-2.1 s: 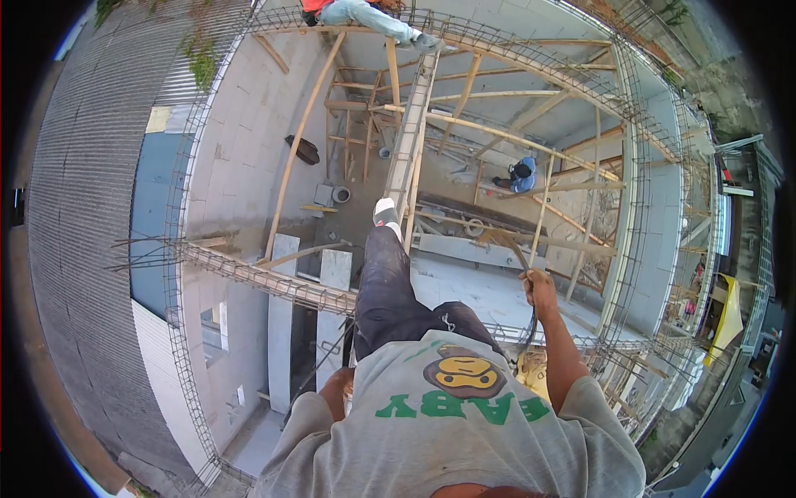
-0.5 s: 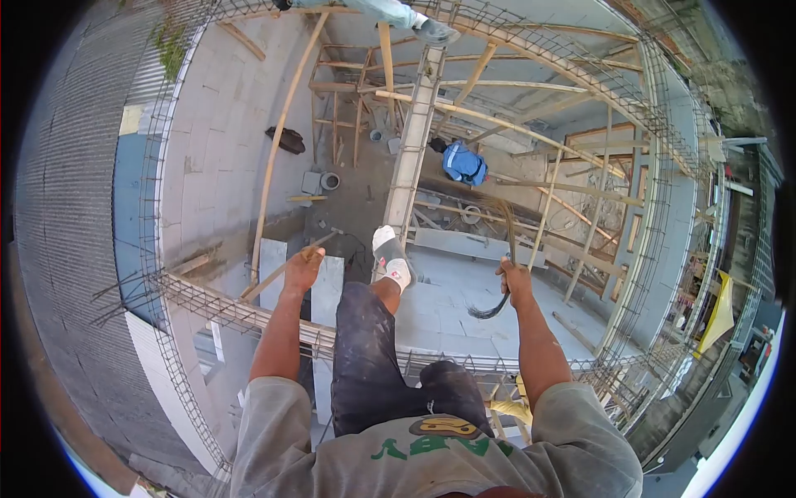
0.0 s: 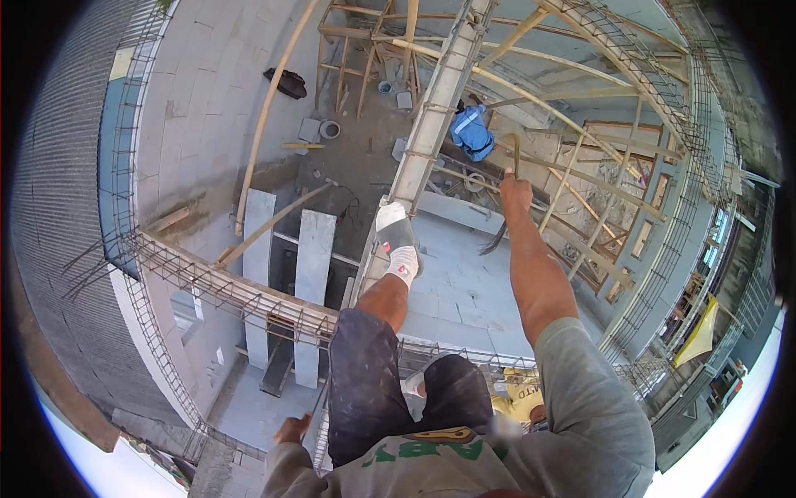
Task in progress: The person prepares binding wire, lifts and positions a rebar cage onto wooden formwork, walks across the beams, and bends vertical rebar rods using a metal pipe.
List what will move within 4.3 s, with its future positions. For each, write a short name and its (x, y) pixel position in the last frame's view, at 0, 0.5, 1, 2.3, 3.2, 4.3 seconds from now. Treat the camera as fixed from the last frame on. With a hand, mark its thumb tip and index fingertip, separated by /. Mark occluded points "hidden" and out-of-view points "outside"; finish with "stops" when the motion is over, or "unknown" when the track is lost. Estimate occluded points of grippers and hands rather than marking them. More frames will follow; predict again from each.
curved bundle of binding wire: (516, 168) (503, 149) (460, 137) (522, 113) (475, 94) (475, 93)
left hand: (308, 412)/(293, 424) (340, 419)/(332, 426) (332, 409)/(324, 415) (331, 390)/(332, 401) stops
right hand: (508, 169)/(515, 184) (495, 151)/(504, 164) (452, 133)/(458, 149) (518, 114)/(524, 131) (467, 90)/(465, 98) (471, 92)/(468, 100)

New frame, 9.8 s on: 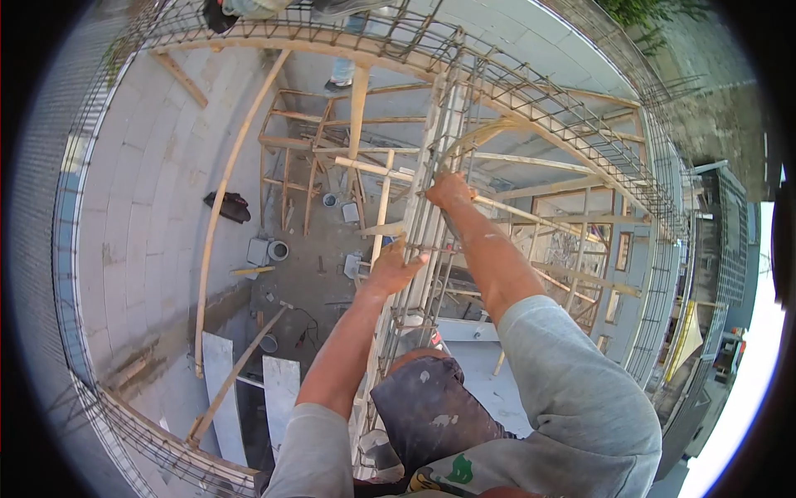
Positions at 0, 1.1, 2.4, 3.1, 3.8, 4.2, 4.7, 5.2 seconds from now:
curved bundle of binding wire: (443, 168) (554, 168) (533, 71) stops
small bolt cutters: hidden (444, 183) (444, 183) (444, 183) (443, 186) (445, 189) (453, 197) (540, 87)
left hand: (424, 259)/(400, 239) (428, 234)/(419, 242) (453, 107)/(445, 100) (472, 45)/(456, 25) (470, 194)/(449, 192) (473, 198)/(449, 192) (493, 217)/(468, 211) (540, 67)/(531, 78)
right hand: (428, 192)/(445, 176) (548, 173)/(543, 189) (528, 62)/(532, 66) stops

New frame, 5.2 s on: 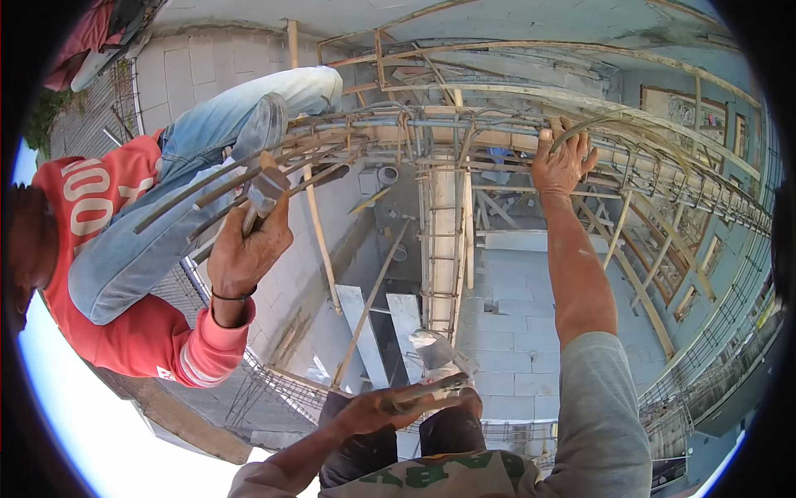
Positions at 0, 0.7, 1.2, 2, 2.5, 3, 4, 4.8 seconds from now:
curved bundle of binding wire: (566, 132) (569, 133) (570, 132) (581, 126) (691, 297) (682, 440) hidden hidden
small bolt cutters: (425, 395) (425, 80) (428, 85) (449, 16) (352, 6) outside hidden hidden
left hand: (405, 409)/(411, 396) (416, 120)/(396, 100) (416, 121)/(399, 102) (440, 38)/(419, 28) (331, 17)/(301, 54) unknown
right hand: (543, 132)/(554, 119) (544, 131)/(554, 122) (544, 132)/(556, 119) (549, 135)/(555, 127) (664, 311)/(633, 312) (659, 457)/(629, 460) unknown

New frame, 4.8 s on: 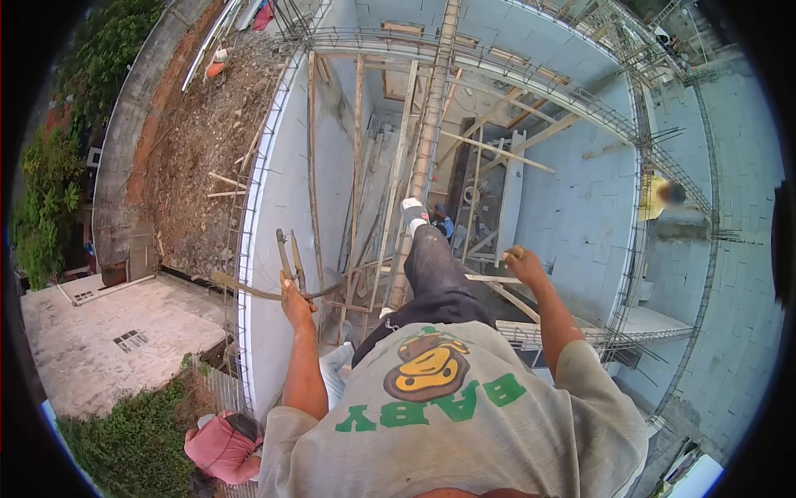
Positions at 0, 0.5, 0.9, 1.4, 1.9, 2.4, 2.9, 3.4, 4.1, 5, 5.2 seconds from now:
curved bundle of binding wire: (274, 295) (283, 218) (280, 122) (312, 77) outside outside outside outside outside outside outside
small bolt cutters: (290, 261) (302, 189) (290, 96) (321, 63) outside outside outside outside outside (419, 3) outside
left hand: (288, 282)/(290, 276) (295, 202)/(294, 200) (282, 108)/(289, 114) (314, 66)/(322, 70) outside outside outside outside outside outside/(422, 5) outside
right hand: (507, 256)/(509, 256) (531, 196)/(535, 200) (582, 121)/(585, 129) (623, 77)/(624, 86) outside/(539, 4) outside outside outside outside outside outside

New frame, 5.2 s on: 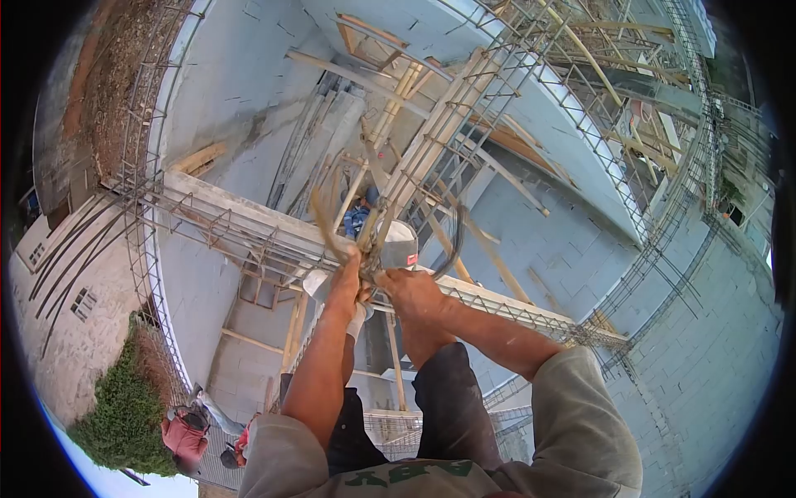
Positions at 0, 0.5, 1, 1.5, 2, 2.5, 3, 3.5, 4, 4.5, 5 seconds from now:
curved bundle of binding wire: (367, 270) (378, 199) (442, 160) (428, 158) (351, 220) (471, 232) (472, 164) (463, 188) (358, 208) (358, 208) hidden
small bolt cutters: (371, 230) (364, 169) (292, 224) (321, 225) (339, 268) (441, 200) (450, 153) (247, 290) hidden hidden hidden
left hand: (358, 250)/(364, 264) (362, 170)/(363, 186) (293, 228)/(282, 236) (322, 231)/(318, 239) (340, 270)/(342, 275) (451, 227)/(449, 228) (452, 162)/(445, 172) (251, 295)/(256, 296) (356, 495)/(363, 491) outside outside
right hand: (394, 287)/(385, 276) (442, 226)/(438, 218) (451, 176)/(451, 171) (447, 175)/(449, 165) (347, 248)/(353, 231) (485, 211)/(481, 217) (487, 156)/(486, 157) (492, 185)/(496, 193) (493, 366)/(498, 351) outside outside/(347, 491)

